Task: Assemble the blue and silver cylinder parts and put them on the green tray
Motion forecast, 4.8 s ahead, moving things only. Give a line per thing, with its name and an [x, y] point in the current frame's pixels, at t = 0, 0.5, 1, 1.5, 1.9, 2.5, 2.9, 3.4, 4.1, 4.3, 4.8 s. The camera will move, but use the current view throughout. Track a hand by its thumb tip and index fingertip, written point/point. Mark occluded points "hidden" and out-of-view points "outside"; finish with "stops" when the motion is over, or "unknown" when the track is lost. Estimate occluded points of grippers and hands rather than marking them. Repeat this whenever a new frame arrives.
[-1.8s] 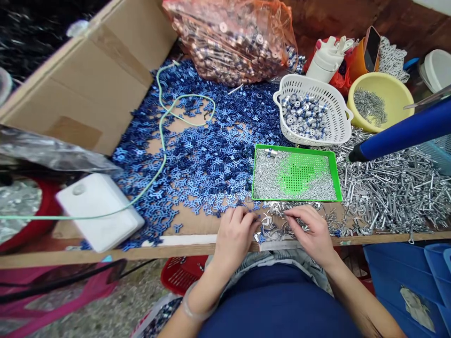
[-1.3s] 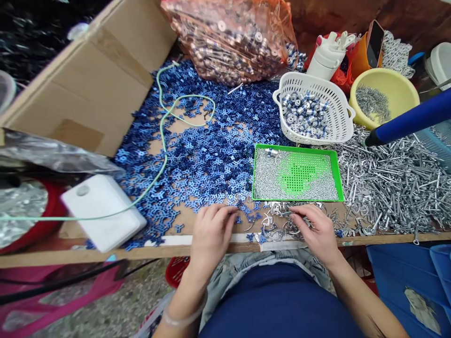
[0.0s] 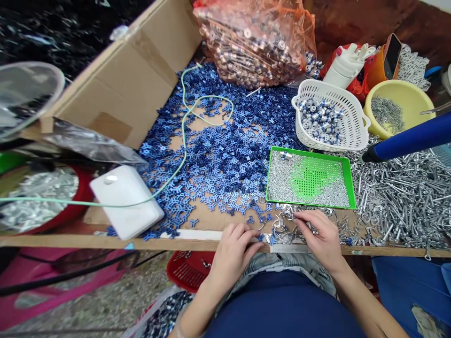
small blue Y-shaped plate: hidden hidden hidden [255, 225] [279, 225] [294, 235] [284, 213] [275, 215] [277, 219] [277, 218] [304, 245]
left hand: [261, 241]/[260, 236] [239, 208]/[238, 204] [240, 212]/[240, 205] [251, 225]/[251, 227] [268, 240]/[281, 233] [280, 242]/[294, 239] [279, 217]/[281, 217] [267, 219]/[273, 216] [269, 220]/[275, 219] [270, 221]/[276, 220] [296, 241]/[299, 242]
right hand: [299, 222]/[292, 216] [298, 221]/[292, 216] [298, 221]/[292, 215] [298, 222]/[292, 215] [289, 236]/[286, 230] [292, 228]/[294, 234] [288, 213]/[289, 218] [336, 209]/[331, 208] [359, 207]/[358, 203] [355, 203]/[353, 201] [348, 231]/[341, 229]

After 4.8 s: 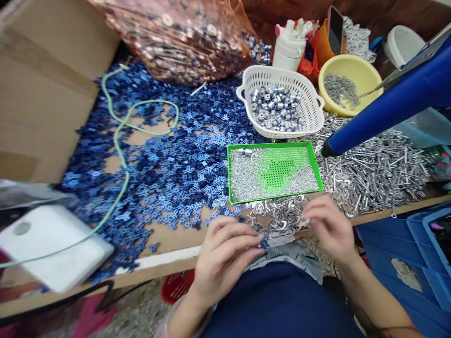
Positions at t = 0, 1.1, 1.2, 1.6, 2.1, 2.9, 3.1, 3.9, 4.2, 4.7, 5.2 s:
small blue Y-shaped plate: [264, 244] [249, 244] [248, 244] [252, 241] [246, 224] [193, 228] [189, 231] [176, 245] [183, 246] [197, 246] [202, 241]
second small blue Y-shaped plate: hidden hidden hidden hidden hidden hidden hidden hidden [193, 231] [192, 240] [204, 237]
curved silver metal hook: hidden hidden hidden [306, 203] [259, 223] [192, 222] [188, 225] [174, 239] [182, 238] [197, 236] [200, 237]
left hand: [256, 243]/[258, 243] [241, 243]/[244, 242] [241, 242]/[243, 242] [245, 241]/[247, 238] [241, 227]/[241, 225] [193, 231]/[187, 231] [188, 235]/[181, 236] [174, 249]/[168, 249] [181, 248]/[175, 248] [193, 247]/[188, 247] [198, 249]/[197, 250]
right hand: [309, 217]/[301, 217] [297, 204]/[294, 203] [297, 202]/[293, 202] [303, 205]/[300, 203] [259, 228]/[258, 221] [247, 220]/[242, 220] [233, 220]/[231, 210] [208, 218]/[206, 220] [192, 231]/[197, 230] [187, 250]/[193, 246] [195, 246]/[203, 238]

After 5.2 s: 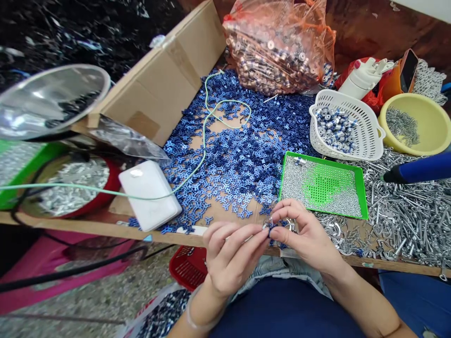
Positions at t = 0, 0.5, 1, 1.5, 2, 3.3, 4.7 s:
small blue Y-shaped plate: [270, 226] [272, 247] [283, 274] [250, 226] [254, 221] [257, 231] [252, 220]
curved silver metal hook: [268, 223] [274, 245] [278, 269] [247, 229] [253, 224] [256, 235] [252, 223]
left hand: [263, 232]/[267, 233] [273, 255]/[268, 239] [288, 280]/[289, 282] [250, 230]/[253, 221] [255, 224]/[256, 215] [258, 235]/[260, 225] [253, 222]/[255, 213]
right hand: [268, 228]/[270, 224] [282, 257]/[275, 249] [280, 283]/[276, 273] [381, 206]/[380, 210] [399, 215]/[396, 213] [310, 258]/[307, 256] [311, 165]/[310, 167]

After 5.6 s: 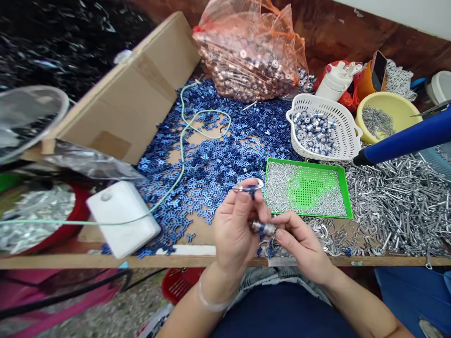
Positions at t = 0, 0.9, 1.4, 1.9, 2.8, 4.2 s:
blue and silver cylinder part: [265, 228] [266, 242] [259, 237] [268, 240] [266, 239] hidden
small blue Y-shaped plate: [249, 190] [232, 202] [229, 191] [246, 200] [236, 194] [236, 201]
curved silver metal hook: [256, 185] [240, 192] [235, 187] [252, 193] [245, 187] [240, 193]
left hand: [246, 194]/[254, 185] [230, 209]/[239, 193] [225, 192]/[236, 184] [245, 203]/[252, 193] [222, 193]/[231, 184] [239, 204]/[234, 194]
right hand: [279, 234]/[271, 227] [273, 245]/[268, 255] [280, 249]/[272, 248] [273, 244]/[279, 264] [267, 248]/[273, 263] unknown

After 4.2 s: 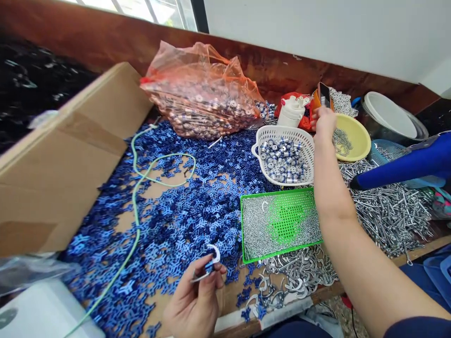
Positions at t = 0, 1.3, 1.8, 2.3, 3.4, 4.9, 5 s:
blue electric screwdriver: [406, 167] [406, 167] [406, 167] [406, 167] [406, 167] [374, 177] [358, 181]
blue and silver cylinder part: hidden [233, 333] [221, 333] [256, 332] [263, 324] [263, 297] [263, 299]
small blue Y-shaped plate: [209, 267] hidden [163, 310] [203, 324] [247, 335] [259, 293] [260, 294]
curved silver metal hook: [214, 254] hidden [163, 296] [213, 299] outside hidden hidden

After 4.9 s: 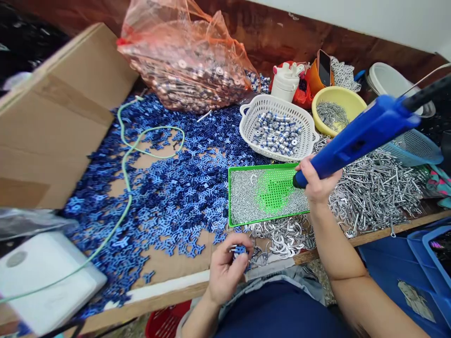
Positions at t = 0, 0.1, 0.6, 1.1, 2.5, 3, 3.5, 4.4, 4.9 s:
blue electric screwdriver: [356, 141] [341, 148] [341, 153] hidden hidden [357, 213] [352, 144] stops
blue and silver cylinder part: [242, 253] [242, 255] [244, 254] [251, 258] [253, 268] [242, 254] [214, 249] [218, 248] [220, 239]
small blue Y-shaped plate: [239, 250] [239, 251] [242, 251] [250, 257] [252, 267] [241, 250] [210, 248] [215, 247] [218, 238]
left hand: [245, 253]/[250, 248] [247, 255]/[251, 250] [251, 254]/[252, 252] [262, 258]/[263, 255] [260, 272]/[260, 275] [246, 254]/[251, 255] [203, 243]/[215, 245] [208, 237]/[217, 244] [214, 225]/[222, 232]
right hand: [305, 161]/[327, 138] [300, 161]/[320, 143] [301, 163]/[319, 147] unknown

